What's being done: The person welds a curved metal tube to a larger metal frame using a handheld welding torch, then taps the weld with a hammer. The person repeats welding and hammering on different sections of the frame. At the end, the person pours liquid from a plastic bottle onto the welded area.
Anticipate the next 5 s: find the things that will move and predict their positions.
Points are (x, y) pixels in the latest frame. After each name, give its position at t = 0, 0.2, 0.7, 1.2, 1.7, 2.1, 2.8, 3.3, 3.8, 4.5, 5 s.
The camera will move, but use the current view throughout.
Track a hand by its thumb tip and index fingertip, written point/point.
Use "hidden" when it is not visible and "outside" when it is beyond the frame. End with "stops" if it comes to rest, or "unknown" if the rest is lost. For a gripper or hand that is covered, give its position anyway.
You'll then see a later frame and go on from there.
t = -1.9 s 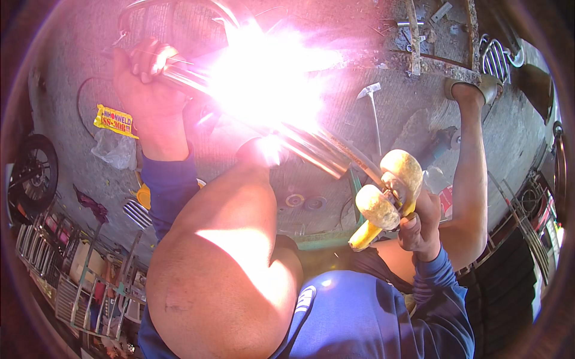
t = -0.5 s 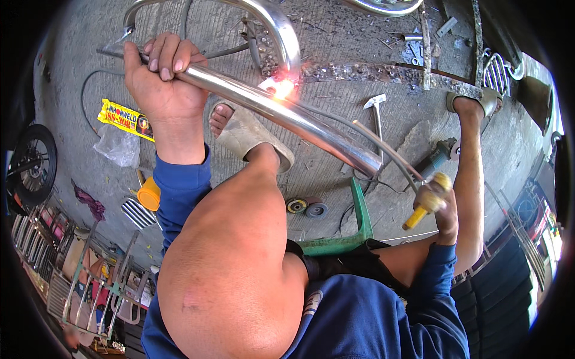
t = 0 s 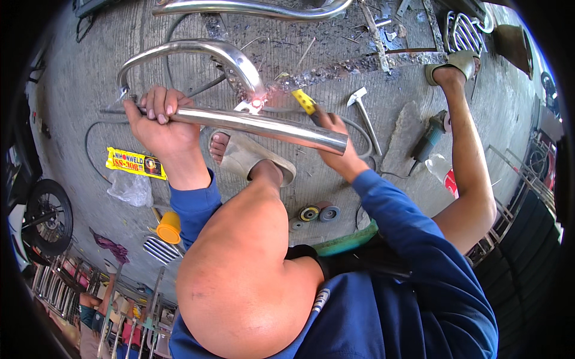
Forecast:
curved stainless steel tube frame: (211, 118) (210, 120) (207, 121) (208, 115) (207, 111) (206, 113) (206, 112) (206, 111) (204, 110) (248, 138) (216, 140)
yellow welding electrode holder with rod: (307, 104) (289, 100) (280, 95) stops
steel chipping hammer: (364, 112) (364, 112) (366, 104) (387, 155) (348, 138) (305, 110) (304, 109) (309, 103) (312, 111) (321, 132) (363, 113)
left hand: (124, 103)/(142, 108) (125, 109)/(142, 110) (115, 110)/(135, 113) (121, 99)/(139, 102) (122, 90)/(141, 92) (122, 89)/(141, 93) unknown
right hand: (321, 135)/(319, 106) (295, 140)/(294, 117) (365, 120)/(372, 114) (389, 165)/(374, 155) (356, 149)/(354, 124) (343, 134)/(342, 112) (343, 134)/(340, 118) (347, 131)/(342, 112) (349, 125)/(345, 109) (344, 169)/(346, 148) (370, 124)/(377, 116)

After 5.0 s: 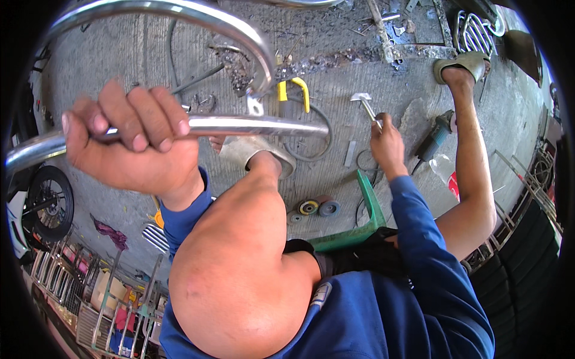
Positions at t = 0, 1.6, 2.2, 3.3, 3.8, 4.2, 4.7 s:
curved stainless steel tube frame: (205, 126) (184, 130) (187, 129) (182, 131) (184, 129) (187, 129) (184, 125)
yellow welding electrode holder with rod: (287, 87) (299, 209) (283, 198) (350, 166) (330, 190) (369, 163) (332, 202)
left hand: (66, 126)/(100, 132) (69, 133)/(104, 143) (71, 138)/(105, 146) (71, 134)/(105, 145) (72, 130)/(105, 138) (71, 130)/(97, 132) (69, 125)/(95, 130)
right hand: (374, 119)/(382, 111) (357, 231)/(380, 204) (351, 225)/(365, 195) (424, 189)/(424, 154) (414, 199)/(420, 163) (427, 184)/(428, 151) (387, 225)/(408, 186)

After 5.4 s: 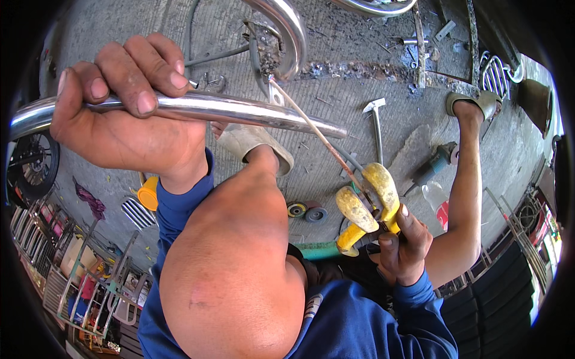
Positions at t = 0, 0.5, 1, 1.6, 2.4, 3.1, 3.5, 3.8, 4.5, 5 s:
curved stainless steel tube frame: (199, 106) (200, 107) (201, 105) (202, 105) (208, 105) (211, 106) (196, 94) (196, 93) (198, 90) (192, 87)
yellow welding electrode holder with rod: (370, 206) (369, 203) (363, 203) (360, 200) (357, 196) (450, 155) (380, 191) (371, 124) (317, 53) (317, 53)
left hand: (71, 82)/(107, 102) (76, 74)/(95, 96) (70, 80)/(94, 99) (71, 83)/(93, 96) (79, 75)/(100, 102) (66, 72)/(106, 90) (76, 63)/(105, 68) (81, 55)/(108, 66) (73, 56)/(105, 62) (73, 47)/(106, 52)
right hand: (372, 237)/(400, 206) (373, 237)/(400, 203) (365, 234)/(397, 201) (364, 233)/(393, 197) (363, 236)/(391, 196) (410, 190)/(450, 171) (366, 204)/(379, 190) (355, 148)/(368, 134) (370, 134)/(383, 132) (372, 155)/(383, 157)

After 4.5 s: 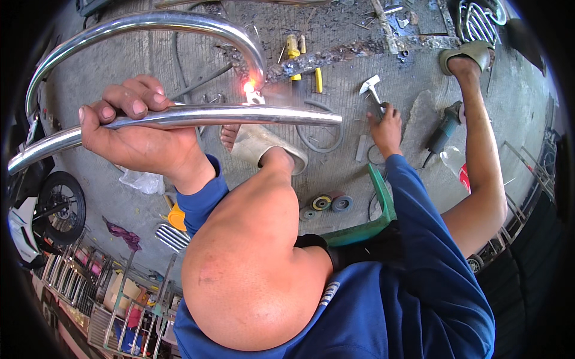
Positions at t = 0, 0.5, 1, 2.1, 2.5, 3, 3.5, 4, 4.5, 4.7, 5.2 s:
curved stainless steel tube frame: (190, 116) (184, 115) (175, 113) (179, 111) stops
steel chipping hammer: (376, 97) (373, 105) (381, 134) (273, 117) (271, 117) (252, 124) (251, 118) (297, 148) (272, 134) (237, 114) (247, 116)
left hand: (81, 115)/(109, 113) (79, 109)/(108, 106) (88, 109)/(112, 108) (89, 106)/(112, 108) (89, 105)/(111, 103) (91, 103)/(111, 104) stops
right hand: (373, 113)/(385, 108) (378, 133)/(390, 133) (394, 184)/(410, 168) (344, 179)/(359, 159) (344, 175)/(359, 156) (337, 175)/(350, 156) (342, 173)/(356, 155) (347, 186)/(364, 172) (341, 179)/(357, 161) (334, 171)/(344, 151) (333, 173)/(344, 153)

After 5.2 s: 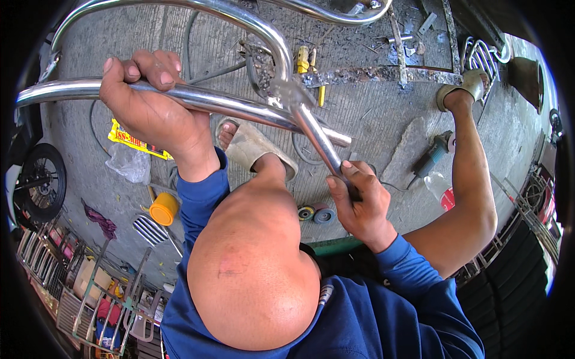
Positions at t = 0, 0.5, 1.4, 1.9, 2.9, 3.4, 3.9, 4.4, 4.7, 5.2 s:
curved stainless steel tube frame: (199, 99) (201, 100) (233, 137) (165, 118) (180, 102) (191, 99) (210, 111) (228, 97) (238, 92) (231, 84)
steel chipping hammer: (305, 119) (308, 120) (360, 135) (457, 120) (443, 134) (446, 152) (439, 139) (440, 292) (444, 282) (416, 291)
left hand: (111, 66)/(131, 72) (109, 69)/(131, 75) (103, 159)/(160, 131) (53, 127)/(82, 145) (52, 133)/(81, 142) (110, 78)/(126, 99) (138, 75)/(147, 92) (146, 75)/(152, 87) (150, 64)/(157, 85) (150, 62)/(157, 79)
right hand: (332, 185)/(345, 167) (332, 184)/(348, 167) (347, 192)/(370, 176) (410, 187)/(429, 170) (400, 205)/(417, 185) (399, 222)/(420, 192) (394, 218)/(419, 184) (488, 325)/(495, 314) (463, 341)/(463, 334) (476, 291)/(478, 302)

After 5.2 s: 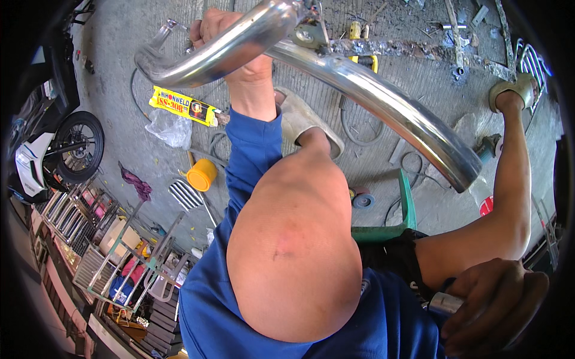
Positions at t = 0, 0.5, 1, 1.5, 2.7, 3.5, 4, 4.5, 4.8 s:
curved stainless steel tube frame: (279, 51) (279, 51) (277, 61) (279, 53) (286, 46) (272, 54) (270, 54) (266, 55) (264, 59)
yellow welding electrode holder with rod: (359, 48) (359, 48) (359, 48) (359, 48) (391, 180) (444, 126) (435, 123) (441, 115) (516, 118)
steel chipping hammer: (447, 304) (445, 295) (549, 216) (413, 119) (409, 104) stops
left hand: (190, 27)/(198, 44) (198, 25)/(207, 44) (194, 32)/(203, 48) (225, 28)/(233, 44) (233, 36)/(235, 56) (197, 27)/(208, 42) (197, 29)/(207, 42) stops
right hand: (501, 319)/(497, 331) (493, 345)/(499, 344) (515, 238)/(492, 226) (416, 144)/(424, 149) (408, 217)/(417, 198) (408, 227)/(461, 172) (397, 217)/(450, 172) (406, 214)/(448, 169) (482, 190)/(512, 171)

